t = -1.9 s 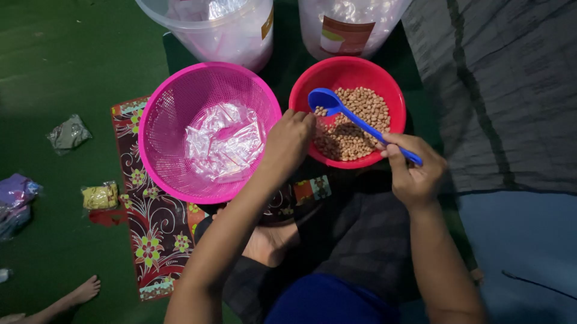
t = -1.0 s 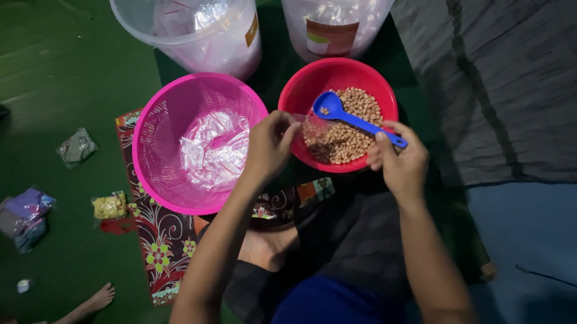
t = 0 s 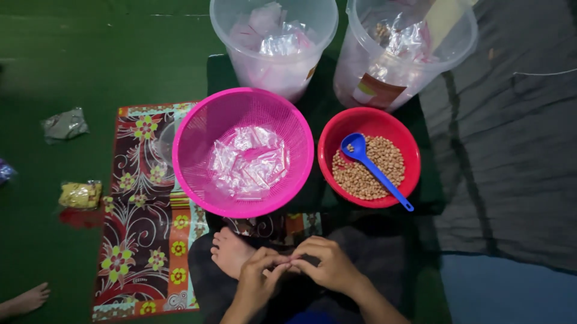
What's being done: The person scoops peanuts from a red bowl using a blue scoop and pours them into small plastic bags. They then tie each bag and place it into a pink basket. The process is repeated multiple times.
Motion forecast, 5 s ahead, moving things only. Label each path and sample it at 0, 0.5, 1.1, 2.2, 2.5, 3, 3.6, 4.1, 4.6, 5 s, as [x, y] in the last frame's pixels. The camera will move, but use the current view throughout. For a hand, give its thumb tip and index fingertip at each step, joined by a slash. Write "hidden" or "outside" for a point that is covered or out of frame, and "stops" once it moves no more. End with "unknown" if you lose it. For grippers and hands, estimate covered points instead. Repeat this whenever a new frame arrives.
small clear zip bag: [290, 258] [290, 262] [537, 95] hidden hidden hidden hidden hidden hidden hidden
small clear zip bag: hidden hidden hidden hidden [244, 141] [288, 211] [301, 246] [297, 247] [293, 243] [288, 251]
left hand: [285, 265]/[285, 258] [286, 268]/[289, 264] [281, 261]/[275, 255] [281, 263]/[277, 260] [283, 264]/[279, 260] [280, 252]/[275, 233] [292, 246]/[294, 235] [294, 248]/[295, 241] [291, 254]/[284, 236] [284, 253]/[286, 247]
right hand: [295, 262]/[296, 257] [296, 268]/[298, 266] [533, 117]/[538, 92] [238, 172]/[239, 171] [250, 156]/[241, 150] [282, 193]/[282, 187] [312, 238]/[314, 218] [306, 234]/[301, 228] [304, 235]/[301, 232] [297, 244]/[302, 237]

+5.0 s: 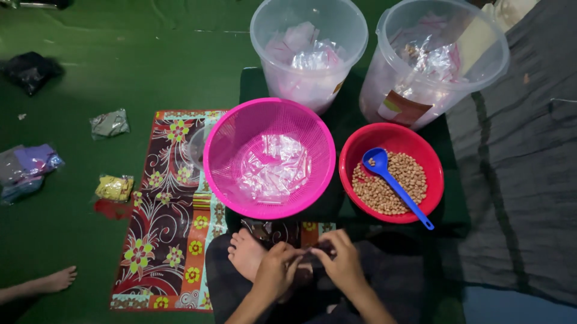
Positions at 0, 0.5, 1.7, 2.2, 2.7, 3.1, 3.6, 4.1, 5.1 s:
blue plastic scoop: [396, 185] [396, 185] [395, 184] [397, 172] [395, 186] [385, 185] [395, 186] [435, 180] [393, 163]
small clear zip bag: [304, 257] [301, 243] [310, 236] [311, 236] [315, 225] [337, 198] [339, 196] [366, 161] [359, 204]
left hand: [299, 259]/[301, 253] [300, 259]/[297, 257] [296, 266]/[307, 249] [292, 267]/[303, 250] [296, 243]/[308, 226] [312, 220]/[325, 201] [318, 206]/[327, 192] [362, 162]/[360, 149] [344, 208]/[352, 196]
right hand: [313, 251]/[318, 245] [303, 258]/[305, 254] [421, 219]/[435, 214] [416, 190]/[416, 180] [426, 202]/[420, 194] [403, 204]/[402, 195] [429, 203]/[421, 194] [473, 218]/[469, 203] [410, 210]/[460, 192]

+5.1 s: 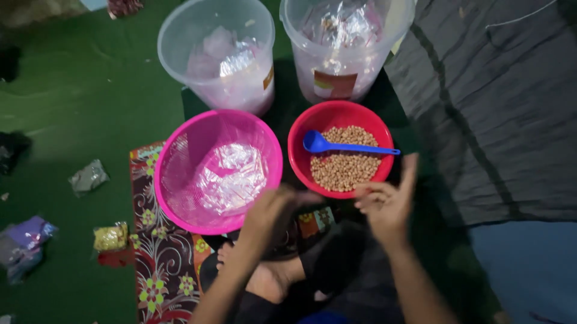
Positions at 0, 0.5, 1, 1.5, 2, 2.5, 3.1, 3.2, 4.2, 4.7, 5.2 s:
small clear zip bag: [307, 201] [296, 242] [303, 253] [431, 47] hidden hidden hidden hidden hidden hidden hidden
small clear zip bag: hidden hidden hidden hidden hidden hidden [242, 214] [249, 233] [278, 257] [289, 265] [298, 272]
left hand: [294, 209]/[297, 196] [290, 245]/[290, 240] [295, 256]/[289, 245] [282, 257]/[274, 249] [286, 256]/[274, 258] [281, 259]/[271, 260] [260, 260]/[253, 239] [258, 260]/[249, 235] [278, 259]/[277, 260] [282, 289]/[287, 266] [280, 283]/[290, 267]
right hand: [362, 191]/[406, 159] [303, 243]/[304, 237] [306, 240]/[306, 240] [416, 32]/[416, 19] [240, 170]/[236, 162] [229, 190]/[230, 182] [248, 207]/[252, 204] [258, 224]/[261, 221] [280, 254]/[281, 250] [297, 265]/[298, 262] [370, 154]/[374, 143]

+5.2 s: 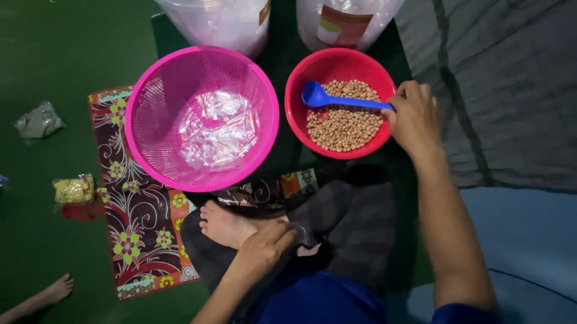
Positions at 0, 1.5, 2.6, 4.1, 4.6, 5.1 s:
blue plastic scoop: [348, 102] [340, 126] [360, 100] [344, 119] stops
small clear zip bag: [303, 236] [293, 169] [307, 108] [314, 170] [304, 203] [309, 193]
left hand: [284, 246]/[294, 231] [276, 181]/[283, 169] [304, 109]/[294, 92] [302, 176]/[310, 165] [298, 209]/[299, 203] [295, 205]/[292, 193]
right hand: [385, 115]/[391, 102] [358, 138]/[354, 125] [395, 113]/[389, 100] [364, 163]/[403, 130] [307, 208]/[308, 203] [320, 188]/[319, 189]

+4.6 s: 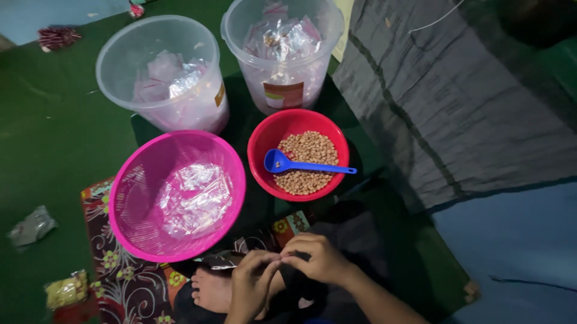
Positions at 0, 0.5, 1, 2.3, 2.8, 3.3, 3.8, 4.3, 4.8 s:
small clear zip bag: [281, 256] [288, 245] [338, 53] hidden hidden hidden hidden hidden hidden
small clear zip bag: hidden hidden hidden hidden hidden hidden hidden [145, 285] [244, 296]
left hand: [278, 263]/[278, 257] [279, 260]/[276, 248] [270, 260]/[263, 264] [267, 273]/[258, 267] [255, 277]/[253, 269] [161, 228]/[160, 228] [164, 208]/[166, 208] [154, 273]/[149, 269] outside/[232, 316]
right hand: [285, 260]/[285, 255] [297, 238]/[296, 240] [328, 40]/[332, 36] [253, 215]/[257, 217] [262, 233]/[262, 233] outside outside outside [246, 298]/[260, 293]

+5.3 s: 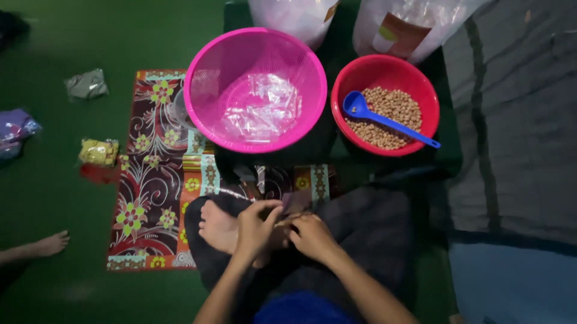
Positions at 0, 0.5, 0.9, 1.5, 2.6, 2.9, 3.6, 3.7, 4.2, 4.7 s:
blue plastic scoop: [386, 121] [386, 121] [386, 121] [386, 121] [397, 105] [384, 121] [397, 121] [404, 117] [397, 104] [411, 108]
small clear zip bag: [293, 203] [306, 207] [309, 212] [319, 197] [342, 102] [341, 108] [348, 106] [348, 106] [352, 109] [353, 111]
left hand: [279, 208]/[277, 202] [305, 220]/[301, 215] [303, 218]/[302, 209] [300, 209]/[316, 193] [332, 104]/[334, 98] [335, 109]/[334, 104] [341, 108]/[343, 105] [340, 108]/[344, 104] [348, 105]/[342, 87] [347, 103]/[343, 91]
right hand: [288, 233]/[290, 228] [306, 219]/[313, 215] [317, 212]/[319, 209] [411, 163]/[435, 160] [408, 113]/[407, 107] [410, 122]/[403, 119] [428, 124]/[418, 121] [438, 123]/[427, 119] [424, 126]/[422, 118] [441, 125]/[435, 116]

